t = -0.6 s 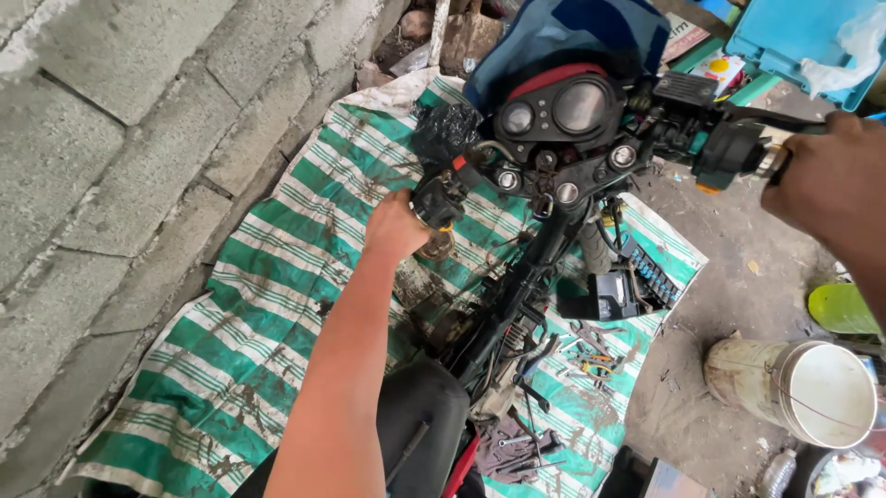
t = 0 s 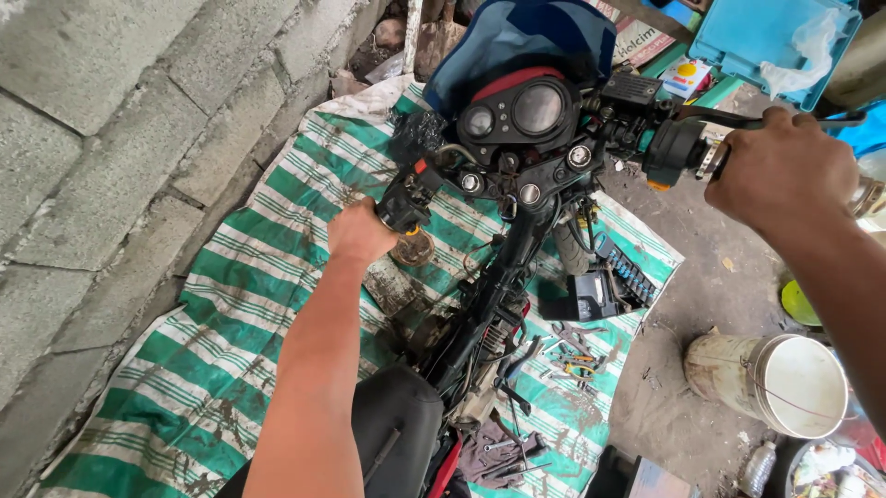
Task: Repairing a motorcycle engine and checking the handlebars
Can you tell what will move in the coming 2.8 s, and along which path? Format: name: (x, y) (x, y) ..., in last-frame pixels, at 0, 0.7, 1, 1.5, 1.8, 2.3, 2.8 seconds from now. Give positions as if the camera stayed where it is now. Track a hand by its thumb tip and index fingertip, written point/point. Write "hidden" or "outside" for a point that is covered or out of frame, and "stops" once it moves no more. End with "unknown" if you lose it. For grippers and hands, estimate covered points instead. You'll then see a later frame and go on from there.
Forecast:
left hand: (394, 233)/(375, 220) (395, 231)/(383, 205) (400, 230)/(381, 212) (398, 233)/(374, 173) (403, 225)/(380, 181) (393, 220)/(381, 177) (394, 203)/(386, 161)
right hand: (705, 187)/(737, 155) (715, 185)/(735, 150) (725, 183)/(738, 156) (736, 168)/(742, 155) (738, 172)/(745, 171) (758, 193)/(764, 179) (733, 227)/(750, 232)

